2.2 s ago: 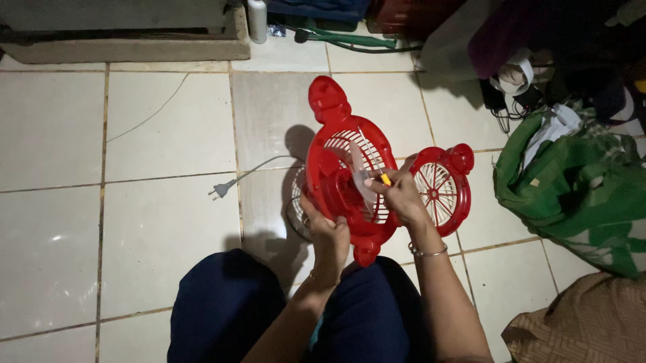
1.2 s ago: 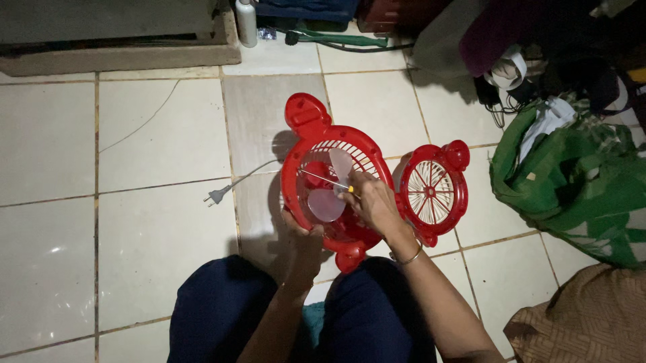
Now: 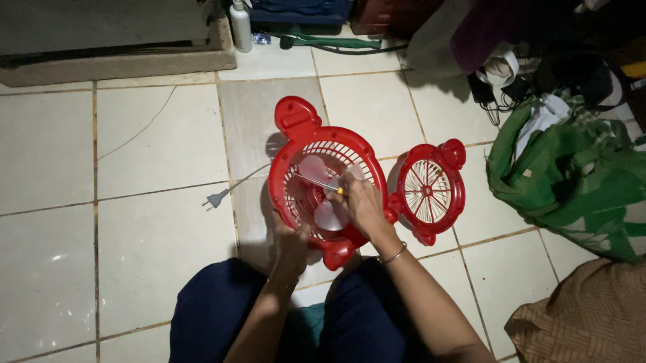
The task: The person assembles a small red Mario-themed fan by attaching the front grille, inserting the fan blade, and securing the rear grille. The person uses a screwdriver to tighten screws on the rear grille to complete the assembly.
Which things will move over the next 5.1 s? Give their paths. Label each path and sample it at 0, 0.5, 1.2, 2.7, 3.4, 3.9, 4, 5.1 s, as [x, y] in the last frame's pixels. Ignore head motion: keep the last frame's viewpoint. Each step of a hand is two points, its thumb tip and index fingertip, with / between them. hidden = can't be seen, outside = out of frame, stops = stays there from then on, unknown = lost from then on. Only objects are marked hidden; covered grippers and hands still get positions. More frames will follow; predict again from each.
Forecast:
red fan body with cord: [326, 187] [319, 193] [314, 202] [300, 200] [297, 203] [294, 192] [289, 186] [316, 199]
yellow-handled screwdriver: [338, 190] [347, 188] [331, 209] [379, 214] [364, 210] [372, 205] [363, 210] [372, 202]
translucent three-blade fan propeller: [334, 191] [328, 195] [320, 203] [303, 203] [301, 204] [298, 196] [291, 190] [322, 201]
left hand: [307, 224]/[291, 201] [299, 233]/[295, 221] [289, 225]/[286, 212] [269, 226]/[261, 207] [265, 226]/[258, 212] [261, 221]/[255, 205] [259, 217]/[251, 201] [284, 223]/[280, 207]
right hand: [326, 194]/[340, 181] [332, 195]/[342, 174] [322, 212]/[323, 191] [372, 217]/[376, 215] [359, 213]/[365, 211] [363, 207]/[357, 206] [349, 209]/[347, 206] [371, 203]/[378, 199]

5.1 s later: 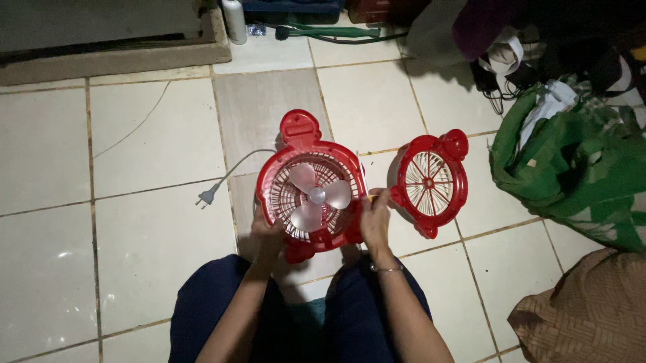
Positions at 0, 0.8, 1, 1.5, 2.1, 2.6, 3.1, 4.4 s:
yellow-handled screwdriver: [367, 196] [309, 201] [258, 198] hidden hidden hidden hidden hidden
left hand: [279, 219]/[275, 203] [311, 194]/[317, 191] [265, 190]/[266, 194] [288, 215]/[282, 203] [289, 214]/[286, 211] stops
right hand: [367, 197]/[373, 192] [312, 209]/[316, 199] [336, 188]/[337, 171] [329, 193]/[319, 187] [318, 190]/[318, 184] [317, 188]/[323, 184] [334, 185]/[331, 179] [316, 188]/[333, 191]

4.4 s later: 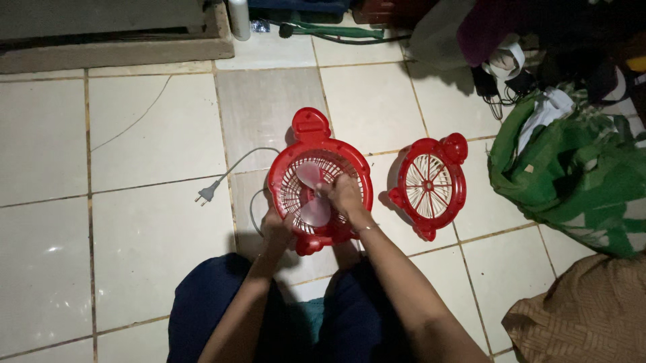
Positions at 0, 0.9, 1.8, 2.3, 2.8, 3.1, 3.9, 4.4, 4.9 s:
red fan body with cord: [320, 189] [277, 148] [328, 199] stops
translucent three-blade fan propeller: [323, 191] [285, 153] [329, 206] [328, 201] [328, 201] [327, 200] [326, 201] stops
left hand: [289, 212]/[286, 207] [243, 195]/[242, 187] [299, 223]/[297, 216] [304, 228]/[304, 231] [305, 222]/[302, 220] [304, 223]/[301, 218] [297, 202]/[283, 191] [322, 201]/[307, 201] [317, 205]/[309, 200]
right hand: [318, 187]/[334, 190] [252, 225]/[247, 210] [331, 206]/[332, 199] [326, 208]/[327, 201] [327, 206]/[329, 200] [323, 202]/[327, 201] [332, 203]/[332, 199] [328, 204]/[330, 206] [330, 207]/[332, 209]

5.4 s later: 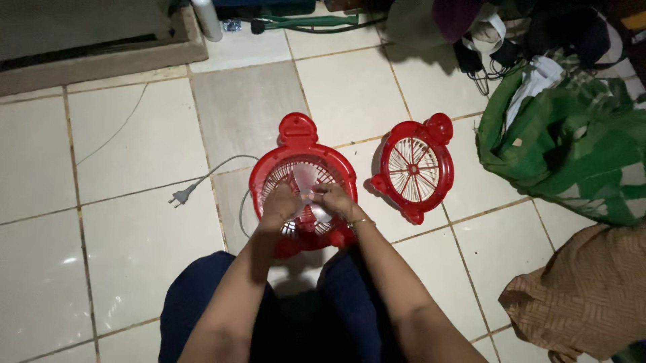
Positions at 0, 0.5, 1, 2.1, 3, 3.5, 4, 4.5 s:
red fan body with cord: [303, 194] [303, 194] [302, 191] [294, 182] stops
yellow-handled screwdriver: hidden [246, 203] hidden hidden [349, 186] hidden hidden hidden
translucent three-blade fan propeller: [307, 195] [310, 188] [307, 192] [303, 182] stops
left hand: [309, 196]/[287, 191] [265, 199]/[249, 191] [263, 212]/[265, 210] [241, 213]/[247, 206] [309, 191]/[298, 172] [294, 196]/[289, 175] [288, 196]/[288, 175] [284, 198]/[290, 175]
right hand: [309, 196]/[313, 188] [319, 197]/[306, 182] [318, 178]/[321, 176] [322, 191]/[318, 182] [357, 196]/[352, 183] [344, 199]/[335, 180] [340, 197]/[326, 175] [326, 181]/[318, 175]

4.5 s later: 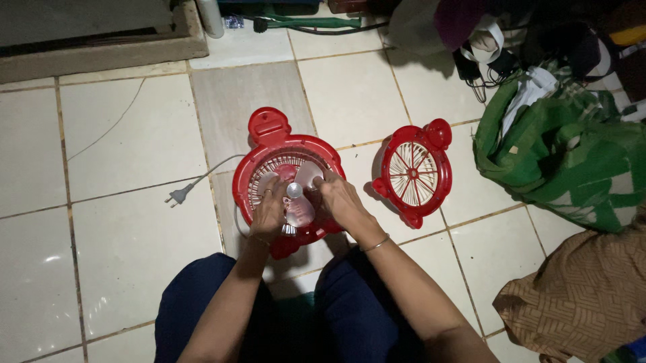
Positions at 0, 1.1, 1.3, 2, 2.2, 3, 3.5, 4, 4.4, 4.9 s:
left hand: [280, 203]/[286, 181] [289, 207]/[289, 181] [291, 205]/[289, 180] [291, 203]/[290, 179] [293, 201]/[291, 180] [283, 220]/[281, 185] [273, 217]/[254, 190] [278, 221]/[254, 194] [275, 220]/[254, 194] [272, 220]/[253, 193]
right hand: [323, 188]/[315, 181] [323, 196]/[325, 186] [319, 193]/[325, 186] [315, 187]/[325, 183] [316, 188]/[326, 182] [319, 181]/[330, 178] [323, 182]/[332, 180] [318, 195]/[322, 197] [317, 200]/[317, 196] [309, 194]/[308, 190]

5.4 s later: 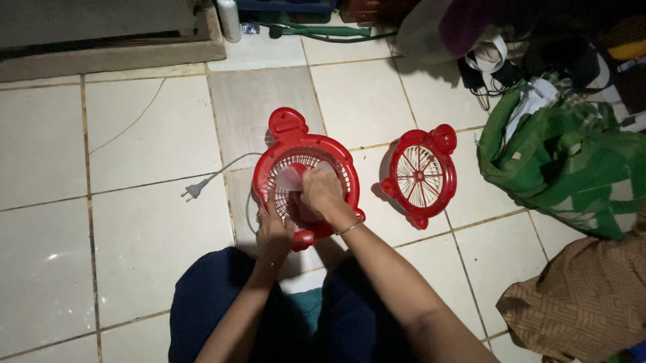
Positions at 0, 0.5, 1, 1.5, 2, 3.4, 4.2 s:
yellow-handled screwdriver: hidden hidden [352, 197] [351, 199] [315, 190] [307, 197] [307, 193]
left hand: [288, 220]/[268, 190] [286, 219]/[263, 189] [315, 190]/[302, 176] [320, 188]/[317, 170] [283, 203]/[262, 184] [280, 221]/[281, 213] [279, 217]/[283, 210]
right hand: [306, 189]/[310, 184] [322, 187]/[332, 185] [357, 196]/[349, 193] [347, 205]/[347, 199] [314, 197]/[311, 178] [314, 196]/[303, 182] [311, 197]/[305, 181]

